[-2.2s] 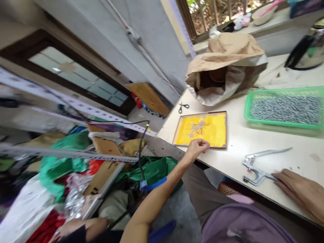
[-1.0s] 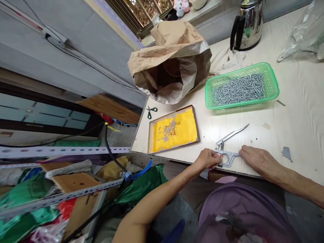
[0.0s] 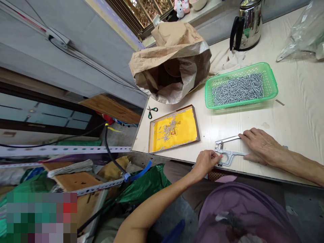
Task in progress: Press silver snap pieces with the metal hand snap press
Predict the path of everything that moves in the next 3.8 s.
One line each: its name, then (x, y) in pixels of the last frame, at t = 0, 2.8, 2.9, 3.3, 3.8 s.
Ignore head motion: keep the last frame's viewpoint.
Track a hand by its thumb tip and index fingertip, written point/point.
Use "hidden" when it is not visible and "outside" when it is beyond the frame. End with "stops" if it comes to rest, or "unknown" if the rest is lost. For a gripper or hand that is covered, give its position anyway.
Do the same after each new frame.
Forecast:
left hand: (220, 157)/(218, 160) (158, 138)/(162, 139) (171, 137)/(173, 137) (223, 153)/(221, 155) (223, 154)/(220, 157)

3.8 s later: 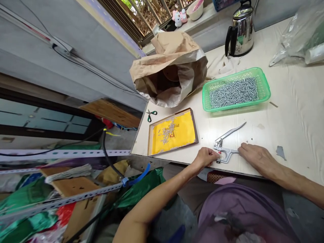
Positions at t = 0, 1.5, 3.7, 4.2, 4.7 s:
metal hand snap press: (226, 149) (221, 142) (224, 142) (224, 146) (223, 145)
left hand: (221, 155)/(218, 159) (234, 150)/(232, 141) (231, 152)/(233, 149) (167, 140)/(167, 142) (169, 142)/(172, 142)

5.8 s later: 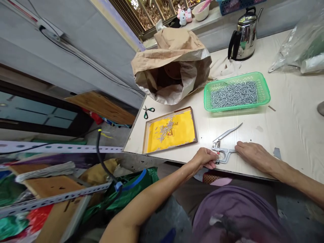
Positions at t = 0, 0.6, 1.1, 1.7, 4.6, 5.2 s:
metal hand snap press: (224, 149) (224, 149) (226, 148) (235, 146) (221, 148) (224, 147)
left hand: (221, 157)/(217, 159) (221, 157)/(217, 159) (222, 153)/(219, 150) (236, 150)/(235, 143) (161, 136)/(164, 137) (216, 153)/(214, 156)
right hand: (239, 150)/(239, 154) (237, 151)/(233, 132) (237, 149)/(236, 139) (242, 144)/(243, 143) (236, 154)/(233, 151) (242, 152)/(240, 158)

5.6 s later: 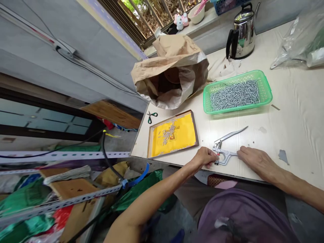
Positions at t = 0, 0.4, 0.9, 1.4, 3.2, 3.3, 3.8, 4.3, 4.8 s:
metal hand snap press: (225, 151) (225, 150) (227, 150) (237, 151) (217, 154) (217, 154) (224, 150) stops
left hand: (218, 158)/(217, 160) (220, 158)/(217, 161) (225, 155)/(222, 150) (238, 153)/(237, 149) (160, 144)/(164, 144) (159, 144)/(163, 143) (218, 154)/(216, 156) (220, 157)/(217, 160) (220, 158)/(217, 160)
right hand: (244, 155)/(240, 159) (237, 154)/(233, 133) (239, 151)/(237, 142) (245, 147)/(242, 149) (236, 133)/(232, 128) (233, 149)/(231, 146) (244, 153)/(244, 160) (249, 155)/(242, 159) (239, 153)/(231, 132)

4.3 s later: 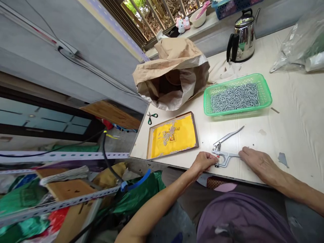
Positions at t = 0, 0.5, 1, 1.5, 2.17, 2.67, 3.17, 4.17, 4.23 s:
metal hand snap press: (225, 153) (225, 153) (227, 152) (236, 150) (225, 149) (222, 152) (218, 155) (225, 151) (225, 151)
left hand: (220, 159)/(217, 162) (220, 160)/(217, 162) (224, 157)/(222, 152) (235, 151)/(235, 147) (255, 173)/(251, 157) (161, 149)/(164, 149) (162, 151)/(162, 153) (221, 156)/(216, 159) (221, 157)/(217, 159)
right hand: (249, 157)/(242, 161) (239, 155)/(231, 134) (241, 154)/(237, 142) (244, 146)/(240, 150) (231, 134)/(229, 139) unknown

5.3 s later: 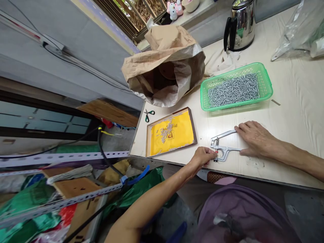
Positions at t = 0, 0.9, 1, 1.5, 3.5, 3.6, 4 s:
metal hand snap press: (223, 146) (234, 144) (234, 144) (224, 146) hidden (216, 146) (222, 146)
left hand: (217, 154)/(215, 157) (236, 149)/(235, 142) (237, 147)/(233, 146) (253, 169)/(250, 150) unknown
right hand: (239, 149)/(236, 133) (240, 144)/(239, 142) (242, 142)/(241, 147) (240, 126)/(240, 127) unknown

